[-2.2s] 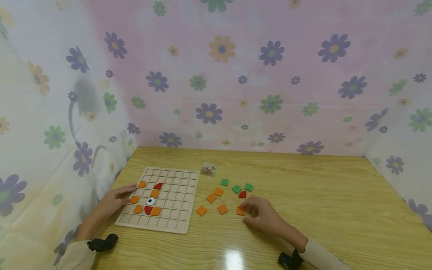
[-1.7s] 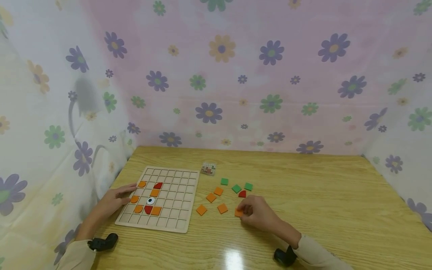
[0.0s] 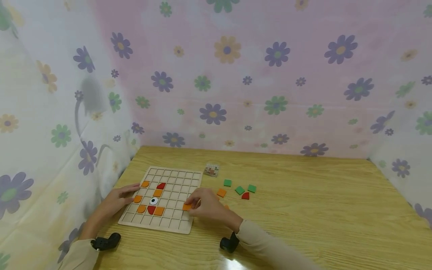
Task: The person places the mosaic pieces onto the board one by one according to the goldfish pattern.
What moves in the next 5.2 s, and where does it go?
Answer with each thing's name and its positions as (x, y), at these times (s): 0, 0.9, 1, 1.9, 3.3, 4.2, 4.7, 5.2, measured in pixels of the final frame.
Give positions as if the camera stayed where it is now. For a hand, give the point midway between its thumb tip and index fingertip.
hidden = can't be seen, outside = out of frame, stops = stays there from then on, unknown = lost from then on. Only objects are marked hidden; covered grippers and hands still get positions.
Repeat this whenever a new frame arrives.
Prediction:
orange square tile: (187, 207) (167, 213) stops
orange square tile: (226, 210) (226, 210) (226, 210) hidden (226, 211) (222, 211) (202, 203) (186, 200)
right hand: (190, 210) (170, 215) (170, 215) (192, 211) (231, 213) (227, 212) (206, 205) (189, 203)

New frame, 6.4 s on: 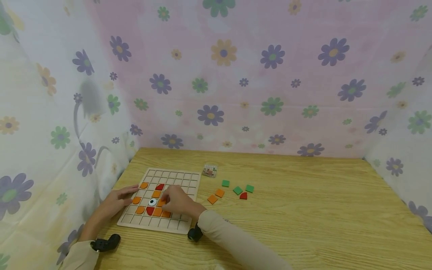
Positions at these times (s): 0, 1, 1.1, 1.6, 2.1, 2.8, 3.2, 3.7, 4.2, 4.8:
orange square tile: (213, 200) (213, 200) (213, 200) (213, 200) (213, 202) (213, 203) (213, 204) (202, 202) (186, 199) (174, 202)
right hand: (165, 205) (180, 198) (184, 197) (205, 201) (216, 206) (216, 206) (216, 206) (206, 204) (189, 201) (176, 204)

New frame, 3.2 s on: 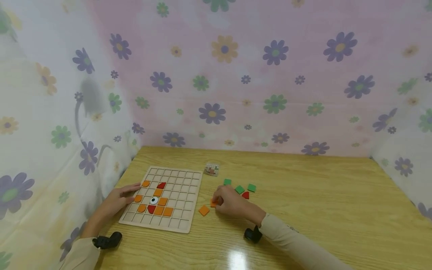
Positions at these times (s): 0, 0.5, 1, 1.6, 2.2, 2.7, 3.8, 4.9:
orange square tile: (214, 203) (203, 201) (187, 198) (175, 201) (171, 203) stops
right hand: (217, 205) (207, 203) (190, 201) (178, 203) (173, 205) (174, 204) (206, 211) (205, 215)

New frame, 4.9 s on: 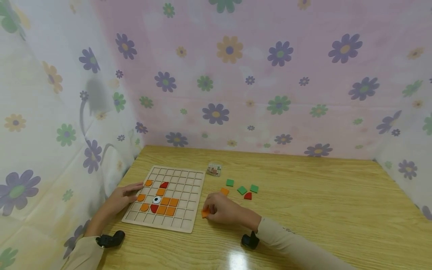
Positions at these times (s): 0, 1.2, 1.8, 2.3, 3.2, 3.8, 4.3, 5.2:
orange square tile: (205, 213) (188, 196) (174, 194) (168, 193) stops
right hand: (208, 215) (189, 198) (176, 196) (169, 195) (176, 192) (192, 193) (207, 195) (226, 197)

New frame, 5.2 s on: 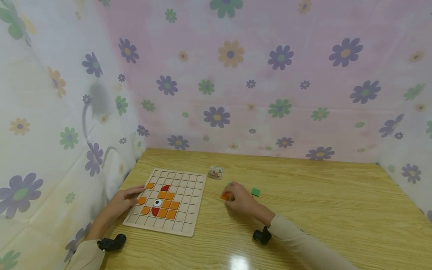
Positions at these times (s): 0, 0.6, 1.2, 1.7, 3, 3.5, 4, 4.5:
orange square tile: (225, 197) (225, 197) (221, 198) (211, 197) (181, 198) (177, 197) stops
right hand: (227, 200) (229, 199) (225, 200) (215, 199) (183, 200) (180, 199) (185, 198) (208, 197)

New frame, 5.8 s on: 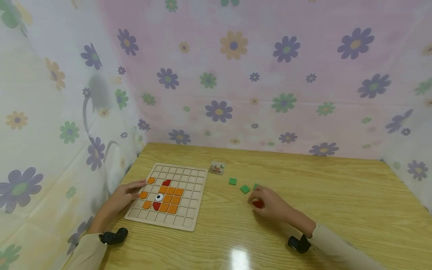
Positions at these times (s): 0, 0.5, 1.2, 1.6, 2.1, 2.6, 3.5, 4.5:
red quarter-circle tile: (259, 204) (251, 213) (242, 216) (236, 216) (231, 217) (208, 213) (182, 211) (180, 212)
right hand: (254, 208) (254, 216) (246, 219) (239, 219) (234, 219) (213, 214) (186, 212) (185, 211)

